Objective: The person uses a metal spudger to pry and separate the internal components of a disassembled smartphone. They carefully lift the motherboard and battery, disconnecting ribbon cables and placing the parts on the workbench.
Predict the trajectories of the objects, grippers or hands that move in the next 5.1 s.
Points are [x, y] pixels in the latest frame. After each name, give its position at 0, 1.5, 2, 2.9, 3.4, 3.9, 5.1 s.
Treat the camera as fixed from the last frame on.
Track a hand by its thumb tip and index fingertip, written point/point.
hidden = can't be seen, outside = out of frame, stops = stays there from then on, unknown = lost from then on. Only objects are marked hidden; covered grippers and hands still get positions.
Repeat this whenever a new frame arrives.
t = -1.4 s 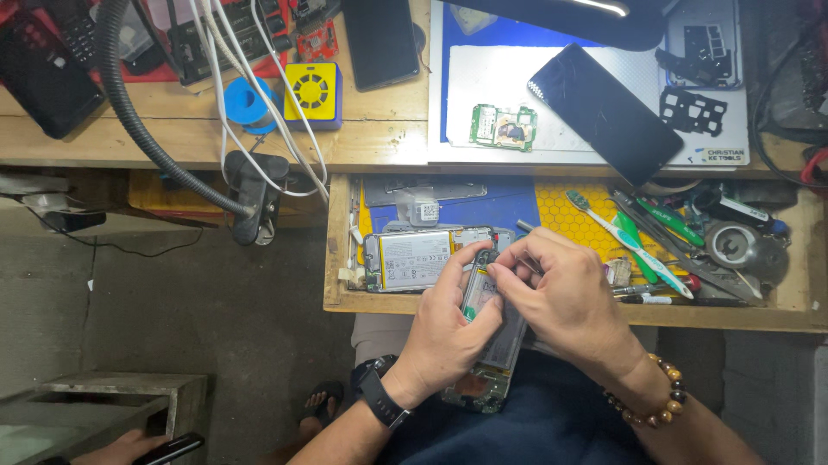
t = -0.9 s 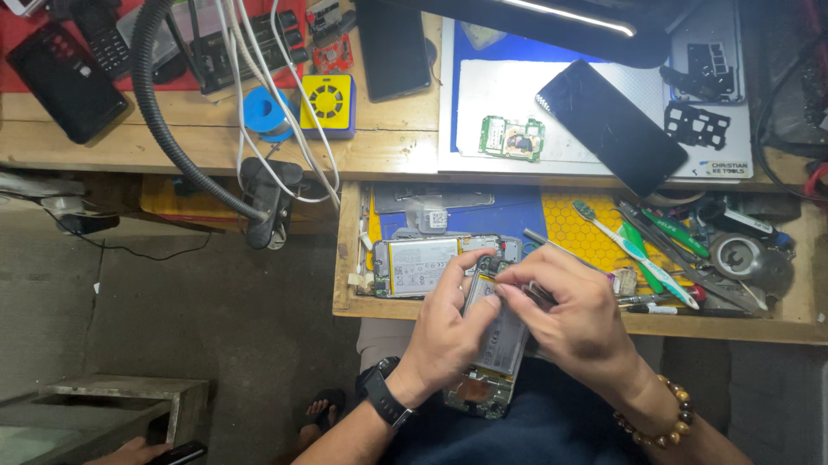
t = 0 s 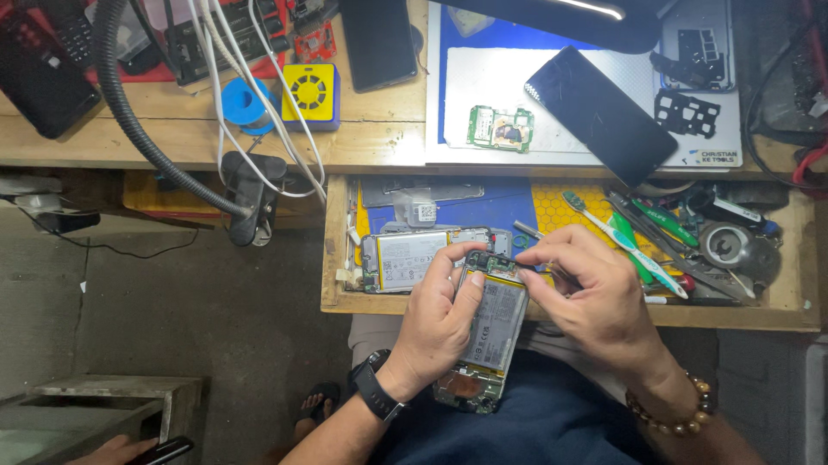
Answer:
opened smartphone chassis with battery: [486, 332] [487, 328] [489, 325] [483, 317] stops
curved metal tweezers: [550, 273] [540, 295] [547, 309] [527, 281] [527, 278] [525, 279] [514, 282]
small green charging board: [498, 265] [507, 262] [504, 260] [490, 249] stops
left hand: [480, 274]/[485, 246] [491, 274]/[493, 261] [500, 284]/[494, 281] [464, 263]/[471, 233] stops
right hand: [526, 277]/[522, 258] [524, 295]/[528, 269] [528, 306]/[529, 285] [510, 280]/[512, 257] [510, 277]/[514, 256] [506, 281]/[507, 258] [505, 289]/[501, 268]

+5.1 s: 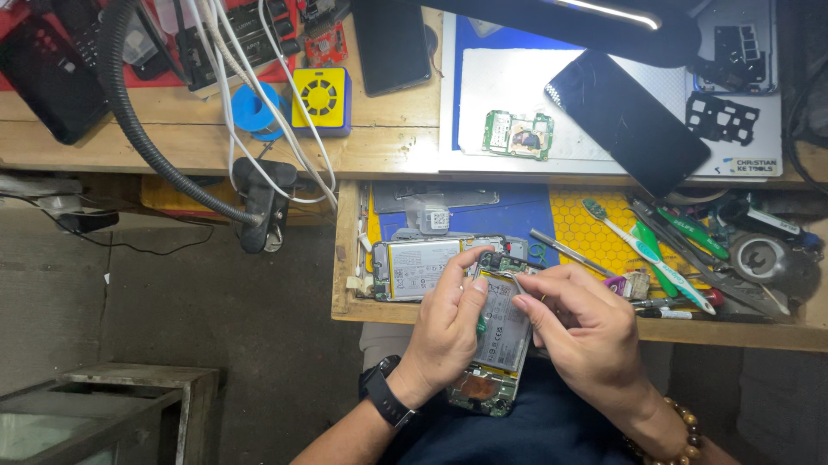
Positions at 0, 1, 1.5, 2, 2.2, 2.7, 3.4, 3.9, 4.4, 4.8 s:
curved metal tweezers: [530, 297] [580, 289] [545, 277] [540, 291] [536, 297] [538, 293] [565, 260] [530, 282] [520, 284] [513, 285]
left hand: [482, 277]/[489, 247] [500, 268]/[501, 270] [493, 266]/[501, 269] [493, 272]/[501, 262] stops
right hand: [521, 304]/[517, 282] [556, 287]/[561, 262] [532, 284]/[533, 257] [531, 284]/[532, 260] [536, 277]/[536, 262] [537, 286]/[532, 260] [550, 274]/[549, 244] [537, 297]/[528, 270] [537, 301]/[523, 274] [543, 308]/[523, 277]

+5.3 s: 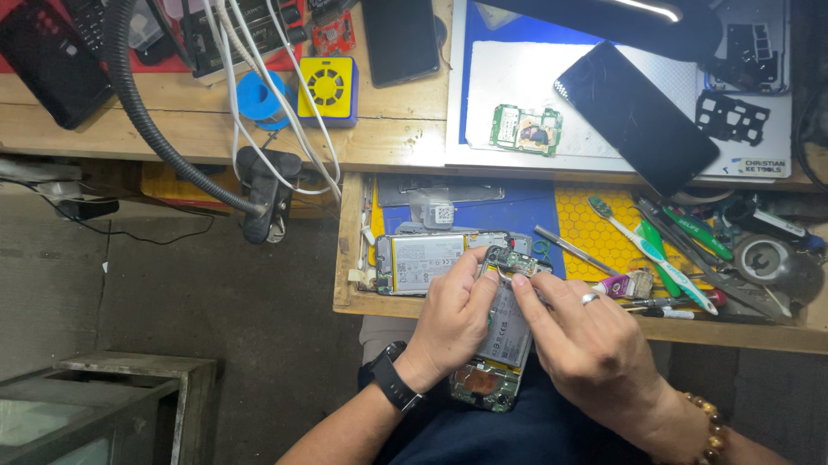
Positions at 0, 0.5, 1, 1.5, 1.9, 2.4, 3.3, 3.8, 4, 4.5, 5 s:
opened smartphone chassis with battery: [502, 331] [499, 330] [498, 330] [501, 327] [509, 325] [507, 322] [412, 223] [498, 218] [505, 192] [476, 117] [681, 106]
curved metal tweezers: [512, 283] [528, 289] [555, 269] [568, 236] [575, 231] [573, 228] [640, 240] [663, 263] [661, 266] [654, 265] [643, 283]
small green charging board: [519, 261] [517, 261] [514, 257] [527, 231] [530, 226] [526, 221] [593, 218] [612, 240] [609, 240] [599, 243] [591, 264]
left hand: [494, 267]/[507, 251] [492, 263]/[503, 257] [495, 261]/[505, 256] [494, 259]/[505, 251] [513, 294]/[507, 249] [522, 310]/[504, 244] [447, 254]/[393, 133] [503, 261]/[520, 161] [513, 228]/[521, 129] [502, 145]/[480, 69] [683, 155]/[679, 78]
right hand: [539, 318]/[522, 276] [537, 313]/[532, 285] [536, 271]/[533, 250] [545, 248]/[536, 244] [550, 243]/[540, 240] [549, 239]/[538, 237] [608, 243]/[599, 239] [627, 259]/[621, 253] [625, 259]/[618, 253] [617, 259]/[612, 253] [607, 278]/[608, 274]

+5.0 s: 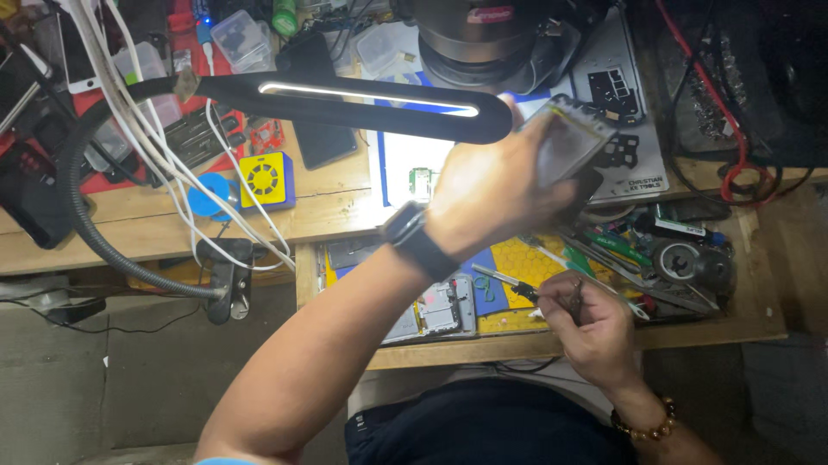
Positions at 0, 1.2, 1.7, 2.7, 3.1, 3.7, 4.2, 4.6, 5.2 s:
opened smartphone chassis with battery: [554, 150] [623, 85] [611, 103] stops
curved metal tweezers: [574, 302] [594, 309] [597, 306] [438, 187] [446, 221] [462, 246] [445, 176] stops
small green charging board: [527, 292] [541, 292] [543, 289] [374, 233] [372, 211] [395, 174] [410, 174] stops
green motherboard with copper patch: [427, 185] [427, 185] [427, 185] [429, 185] [424, 212] [433, 286] stops
left hand: [562, 191]/[545, 128] [609, 121]/[612, 53] [623, 100]/[623, 75] [358, 246]/[362, 237] [359, 218]/[363, 213] [386, 185]/[387, 169] [396, 182]/[397, 172] stops
right hand: [543, 303]/[543, 299] [559, 304]/[555, 302] [560, 302]/[556, 299] [424, 207]/[420, 166] [434, 238]/[425, 201] [446, 258]/[441, 235] [447, 187]/[443, 160] [444, 185]/[436, 164] [442, 186]/[436, 166]

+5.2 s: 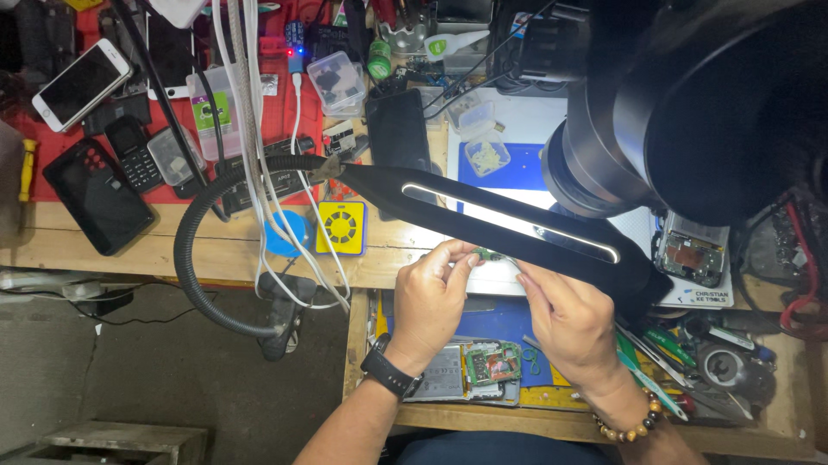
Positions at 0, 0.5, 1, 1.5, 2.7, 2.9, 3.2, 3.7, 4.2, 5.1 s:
opened smartphone chassis with battery: [695, 235] [695, 235] [695, 235] [695, 235] [695, 235] [695, 235] [695, 235] [695, 235] [695, 235] [708, 223]
curved metal tweezers: [521, 271] [517, 273] [523, 274] [520, 267] [525, 269] [527, 268] [526, 270] [533, 306] [592, 362] [711, 237]
small green charging board: [485, 254] [489, 255] [487, 252] [490, 254] [476, 250] [477, 250] [476, 250] [487, 258] [551, 358] [524, 340]
left hand: [472, 256]/[475, 249] [473, 257]/[474, 247] [478, 261]/[472, 243] [476, 256]/[480, 250] [470, 247]/[475, 256] [469, 244]/[473, 256] [468, 242]/[473, 252] [472, 256]/[476, 255] [546, 359]/[548, 353] [507, 348]/[513, 332]
right hand: [522, 276]/[519, 257] [525, 285]/[522, 270] [531, 285]/[528, 270] [528, 279]/[522, 262] [527, 276]/[526, 263] [529, 278]/[530, 264] [530, 282]/[530, 263] [525, 313]/[524, 297] [558, 367]/[553, 357] [664, 238]/[744, 238]

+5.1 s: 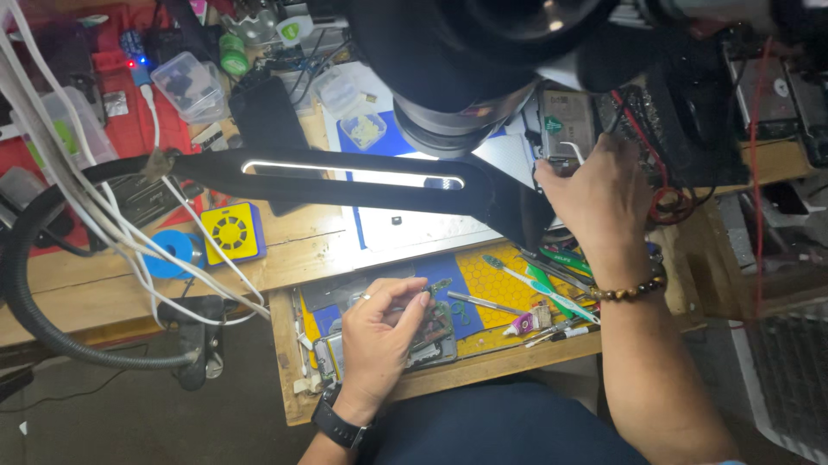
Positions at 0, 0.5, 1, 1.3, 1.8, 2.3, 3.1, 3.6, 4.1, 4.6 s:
opened smartphone chassis with battery: [567, 139] [571, 208] [440, 320] [431, 324] [426, 358] [419, 354] [419, 353] stops
curved metal tweezers: [576, 152] [537, 206] [494, 266] [467, 304] [463, 287] [459, 295] [460, 293] [469, 291] [494, 257] [490, 255]
small green charging board: [439, 287] [415, 283] [409, 296] [406, 293] [420, 302] [419, 305] [421, 305] [425, 307] [452, 273] [438, 280]
left hand: [425, 298]/[428, 283] [402, 292]/[405, 282] [398, 309]/[403, 304] [400, 306]/[401, 304] [411, 315]/[413, 307] [414, 318]/[414, 308] [413, 315]/[412, 308] [416, 317]/[413, 306] [414, 312]/[401, 280] [423, 313]/[414, 279]
right hand: [540, 164]/[601, 147] [561, 256]/[612, 209] [461, 370]/[480, 299] [448, 373]/[462, 300] [432, 305]/[423, 291] [435, 304]/[426, 294] [433, 303]/[426, 292] [440, 305]/[433, 296] [461, 267]/[456, 256] [454, 268]/[453, 261]

